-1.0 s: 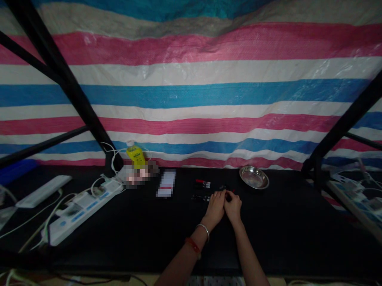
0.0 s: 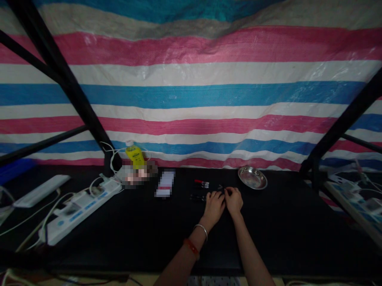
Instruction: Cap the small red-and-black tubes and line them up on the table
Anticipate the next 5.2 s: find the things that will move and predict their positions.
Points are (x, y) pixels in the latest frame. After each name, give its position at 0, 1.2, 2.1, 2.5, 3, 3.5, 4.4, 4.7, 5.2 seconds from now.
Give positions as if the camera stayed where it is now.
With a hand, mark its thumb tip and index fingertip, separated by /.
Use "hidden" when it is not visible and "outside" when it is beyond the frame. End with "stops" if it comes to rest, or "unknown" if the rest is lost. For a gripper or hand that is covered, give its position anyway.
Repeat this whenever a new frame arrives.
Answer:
small black cap: hidden (240, 193) (244, 185) (239, 185) (219, 189) (215, 195) (211, 191) stops
left hand: (224, 202)/(226, 196) (228, 209)/(234, 208) (213, 211)/(214, 208) (208, 215)/(213, 213) (213, 200)/(216, 198) (214, 201)/(216, 197) (211, 198)/(210, 190) (210, 198)/(211, 192) (211, 198)/(213, 196)
right hand: (226, 190)/(226, 190) (244, 189)/(249, 185) (245, 185)/(243, 183) (240, 187)/(240, 181) (222, 189)/(220, 182) (215, 192)/(214, 183) (213, 194)/(211, 188) (213, 193)/(211, 191) (213, 194)/(211, 194)

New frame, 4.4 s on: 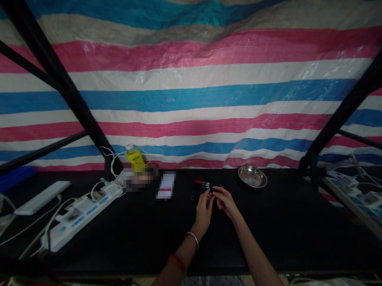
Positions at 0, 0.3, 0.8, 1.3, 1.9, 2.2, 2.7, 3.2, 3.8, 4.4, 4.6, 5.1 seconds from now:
black pen tube: (201, 188) (201, 188) (201, 188) (201, 188) (201, 188) (201, 187) (212, 189) (214, 190) (214, 190) (214, 191) (212, 190) (210, 193)
small black cap: (212, 191) (212, 192) (213, 193) (217, 191) (224, 186) (224, 186) (221, 186) (222, 187) (222, 186) (220, 187) (218, 187) (216, 188)
left hand: (212, 198)/(211, 190) (212, 198)/(212, 192) (212, 198)/(214, 196) (214, 194)/(212, 186) (197, 189)/(198, 187) (197, 188)/(197, 187) (208, 196)/(209, 190) (209, 197)/(211, 191) stops
right hand: (214, 193)/(212, 188) (214, 193)/(213, 191) (214, 193)/(212, 194) (220, 189)/(220, 188) (227, 185)/(226, 185) (227, 185)/(227, 184) (224, 186)/(226, 185) (224, 187)/(226, 185) (224, 187)/(226, 185) (222, 187)/(223, 185) (222, 187)/(221, 185) (216, 189)/(220, 187)

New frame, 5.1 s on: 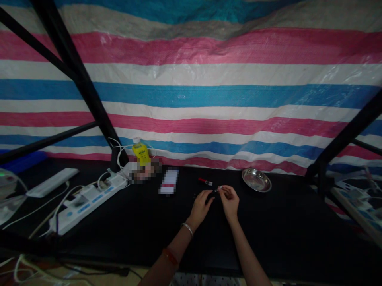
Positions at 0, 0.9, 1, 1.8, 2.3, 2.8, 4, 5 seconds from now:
black pen tube: (213, 192) (205, 189) stops
left hand: (212, 198)/(214, 192) (195, 187)/(199, 188) (194, 187)/(198, 188) (204, 200)/(203, 187) (207, 197)/(207, 187) (210, 194)/(208, 184) (221, 198)/(225, 196) (217, 196)/(223, 191)
right hand: (219, 189)/(222, 187) (214, 190)/(214, 190) (214, 191)/(213, 190) (216, 192)/(213, 191) (231, 190)/(230, 188) (229, 192)/(226, 184) (227, 193)/(224, 189) (226, 188)/(225, 187)

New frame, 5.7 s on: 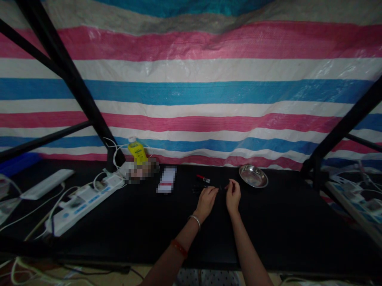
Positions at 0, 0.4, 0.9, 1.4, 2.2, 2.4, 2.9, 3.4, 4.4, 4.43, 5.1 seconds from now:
black pen tube: (202, 180) (202, 180) (202, 180) (202, 180) (202, 181) (203, 181) (213, 185) (217, 188) (216, 186) stops
small black cap: (227, 184) (216, 185) (215, 186) (215, 187) (218, 185) (218, 185) (223, 183) (224, 183) (223, 181) (223, 181) (220, 182)
left hand: (216, 192)/(220, 189) (216, 193)/(220, 192) (214, 191)/(218, 190) (214, 190)/(216, 187) (199, 180)/(201, 179) (199, 181)/(201, 181) (209, 189)/(211, 185) (212, 193)/(215, 189) (211, 193)/(214, 188) stops
right hand: (231, 183)/(229, 180) (217, 184)/(219, 185) (216, 185)/(217, 185) (216, 186)/(217, 185) (220, 183)/(222, 183) (221, 184)/(222, 183) (226, 182)/(228, 182) (226, 182)/(228, 181) (225, 182)/(226, 179) (225, 182)/(226, 179) (221, 184)/(224, 181)

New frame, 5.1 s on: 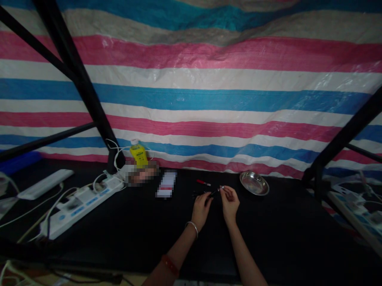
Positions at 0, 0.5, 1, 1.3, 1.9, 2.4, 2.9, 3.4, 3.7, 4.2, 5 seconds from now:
black pen tube: (214, 192) (213, 191) (203, 188) stops
left hand: (211, 199)/(212, 194) (207, 194)/(206, 194) (195, 187)/(195, 186) (196, 188)/(195, 186) (205, 195)/(207, 190) (221, 199)/(226, 192) (220, 201)/(226, 200) (217, 200)/(223, 198) (220, 199)/(226, 192) (222, 198)/(226, 195) (222, 198)/(227, 197)
right hand: (222, 190)/(224, 187) (224, 188)/(223, 189) (211, 194)/(211, 190) (212, 193)/(211, 190) (226, 197)/(227, 193) (230, 196)/(228, 194) (229, 196)/(226, 194) (227, 195)/(225, 193) (225, 192)/(225, 191) (229, 191)/(230, 190) (226, 192)/(226, 190)

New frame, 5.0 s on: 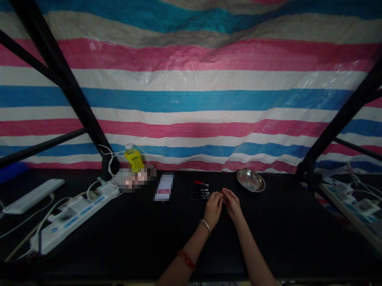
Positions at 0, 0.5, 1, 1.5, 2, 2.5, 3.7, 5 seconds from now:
red pen tube: (202, 184) (202, 184) (202, 184) (202, 184) (202, 184) (202, 184) (222, 199) (218, 202)
left hand: (221, 198)/(225, 197) (220, 197)/(224, 196) (220, 197)/(224, 197) (222, 198)/(226, 198) (219, 197)/(224, 195) (220, 197)/(224, 195) (218, 205)/(221, 202) (219, 205)/(220, 207)
right hand: (224, 191)/(224, 190) (225, 190)/(227, 189) (225, 191)/(226, 189) (226, 191)/(227, 190) (225, 192)/(225, 189) (222, 193)/(221, 187) (231, 189)/(231, 186) (223, 190)/(226, 189)

